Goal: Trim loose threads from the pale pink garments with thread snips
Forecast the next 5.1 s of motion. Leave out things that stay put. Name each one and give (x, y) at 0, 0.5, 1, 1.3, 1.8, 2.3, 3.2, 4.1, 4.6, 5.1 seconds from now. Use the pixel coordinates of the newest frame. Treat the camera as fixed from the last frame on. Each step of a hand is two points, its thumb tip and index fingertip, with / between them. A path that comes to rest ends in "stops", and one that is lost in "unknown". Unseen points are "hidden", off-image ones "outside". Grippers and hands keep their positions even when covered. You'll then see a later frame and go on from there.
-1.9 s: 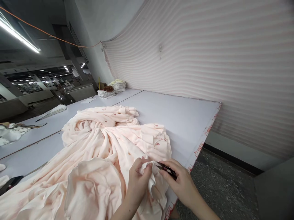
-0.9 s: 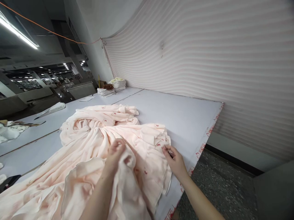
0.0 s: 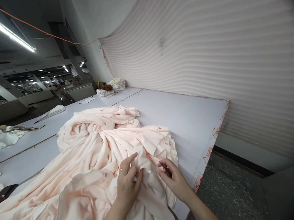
black thread snips: (167, 172) (160, 168) (160, 173) (159, 175) (159, 175) (159, 180) (154, 170) (158, 169) (154, 172) (160, 150)
pale pink fleece garments: (108, 172) (104, 177) (104, 180) (103, 181) (102, 183) (103, 184) (103, 183) (104, 180) (104, 178) (108, 182)
left hand: (140, 170)/(138, 179) (128, 168)/(132, 171) (140, 184)/(143, 183) (142, 184)/(141, 184) (144, 183)/(140, 185) (143, 183)/(140, 185) (139, 172)/(141, 170) (141, 171)/(141, 172) (145, 172)/(145, 173) (86, 177)/(83, 183)
right hand: (158, 172)/(157, 169) (152, 169)/(152, 171) (151, 177)/(154, 179) (151, 179)/(151, 176) (151, 175)/(151, 179) (152, 182)/(148, 181) (150, 170)/(148, 168) (148, 171)/(148, 169) (147, 171)/(145, 174) (156, 152)/(153, 148)

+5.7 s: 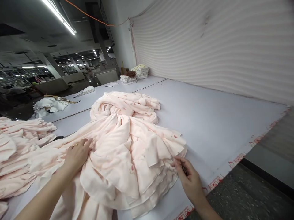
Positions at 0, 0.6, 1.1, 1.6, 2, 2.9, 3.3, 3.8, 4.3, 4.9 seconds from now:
black thread snips: (184, 169) (182, 165) (177, 159) (173, 155) (176, 156) (188, 143) (194, 151) (175, 157) (178, 149) (175, 150)
pale pink fleece garments: (117, 162) (123, 154) (122, 153) (122, 151) (123, 149) (126, 144) stops
left hand: (87, 146)/(90, 140) (161, 155)/(169, 154) (158, 155)/(167, 152) (165, 155)/(165, 155) (164, 149)/(165, 151) (174, 142)/(174, 132) (158, 146)/(161, 147) (147, 137)/(145, 137) (164, 148)/(166, 150) (166, 147)/(166, 149)
right hand: (175, 163)/(174, 157) (174, 161)/(174, 163) (174, 158)/(169, 153) (169, 155)/(166, 152) (169, 155)/(166, 151) (183, 138)/(181, 140) (187, 146)/(185, 145) (171, 155)/(168, 152) (178, 149)/(177, 149) (170, 147)/(169, 150)

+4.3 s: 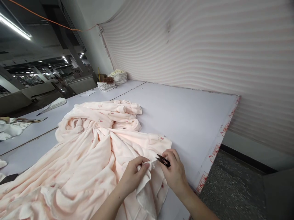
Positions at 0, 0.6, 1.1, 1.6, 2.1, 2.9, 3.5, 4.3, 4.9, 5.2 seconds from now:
black thread snips: (164, 161) (160, 163) (162, 163) (171, 147) (170, 150) (161, 163) (156, 158) (174, 151) (173, 159) (166, 154)
pale pink fleece garments: (101, 171) (101, 170) (102, 170) (104, 165) (105, 161) (103, 166) (102, 166) (103, 165) stops
left hand: (148, 164)/(151, 166) (150, 162)/(151, 164) (151, 161)/(151, 164) (160, 150)/(162, 144) (143, 157)/(143, 161) (141, 162)/(142, 161) (148, 154)/(150, 157) (133, 144)/(136, 143) (146, 155)/(151, 153) (144, 159)/(142, 162)
right hand: (163, 161)/(163, 161) (154, 160)/(154, 163) (153, 163)/(150, 162) (166, 146)/(164, 145) (164, 149)/(163, 150) (154, 163)/(150, 158) (154, 160)/(150, 157) (166, 149)/(167, 146) (163, 158)/(164, 151) (160, 152)/(161, 146)

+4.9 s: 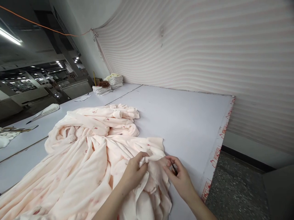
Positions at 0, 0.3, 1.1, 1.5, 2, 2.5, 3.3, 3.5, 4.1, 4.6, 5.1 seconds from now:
black thread snips: (174, 167) (166, 162) (162, 172) (162, 172) (161, 172) (162, 172) (161, 172) (161, 172) (157, 166) (154, 166) (154, 165)
pale pink fleece garments: (99, 177) (99, 179) (96, 183) (95, 184) (95, 184) (95, 184) (95, 185) (94, 185) stops
left hand: (145, 164)/(151, 161) (142, 169)/(141, 173) (140, 174)/(146, 175) (141, 174)/(147, 175) (140, 174)/(147, 175) (140, 173)/(147, 174) (140, 174)/(147, 175) (140, 174)/(147, 176) (141, 165)/(144, 163) (140, 164)/(142, 161) (142, 169)/(146, 161)
right hand: (163, 166)/(164, 159) (160, 160)/(160, 153) (160, 173)/(154, 168) (161, 173)/(156, 168) (160, 173)/(155, 169) (161, 174)/(156, 169) (160, 173)/(155, 170) (159, 171)/(154, 169) (152, 166)/(151, 162) (150, 166)/(146, 162) (146, 163)/(145, 165)

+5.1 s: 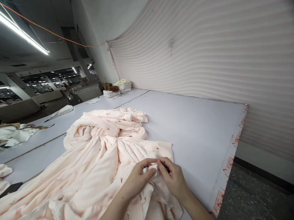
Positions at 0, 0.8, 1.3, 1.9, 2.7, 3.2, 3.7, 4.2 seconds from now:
black thread snips: (165, 167) (166, 168) (171, 161) (169, 148) (164, 157) (162, 167) (162, 169) (158, 159)
pale pink fleece garments: (109, 178) (110, 178) (111, 178) (111, 172) (108, 174) (105, 179) (105, 177) (114, 151)
left hand: (155, 169)/(157, 162) (155, 167)/(156, 168) (142, 152)/(142, 152) (136, 144)/(136, 142) (151, 176)/(147, 162) (141, 168)/(144, 167) (142, 168)/(146, 167) (148, 163)/(147, 163)
right hand: (158, 163)/(157, 166) (159, 168)/(154, 166) (166, 159)/(163, 158) (163, 147)/(162, 145) (159, 160)/(157, 158) (155, 170)/(151, 165) (155, 168)/(151, 166) (152, 159)/(147, 152)

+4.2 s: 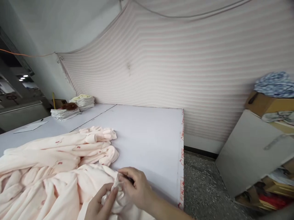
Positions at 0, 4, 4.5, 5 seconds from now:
black thread snips: (129, 179) (113, 186) outside outside
pale pink fleece garments: (69, 196) outside hidden hidden
right hand: (123, 182)/(117, 176) (105, 190)/(105, 186) outside outside

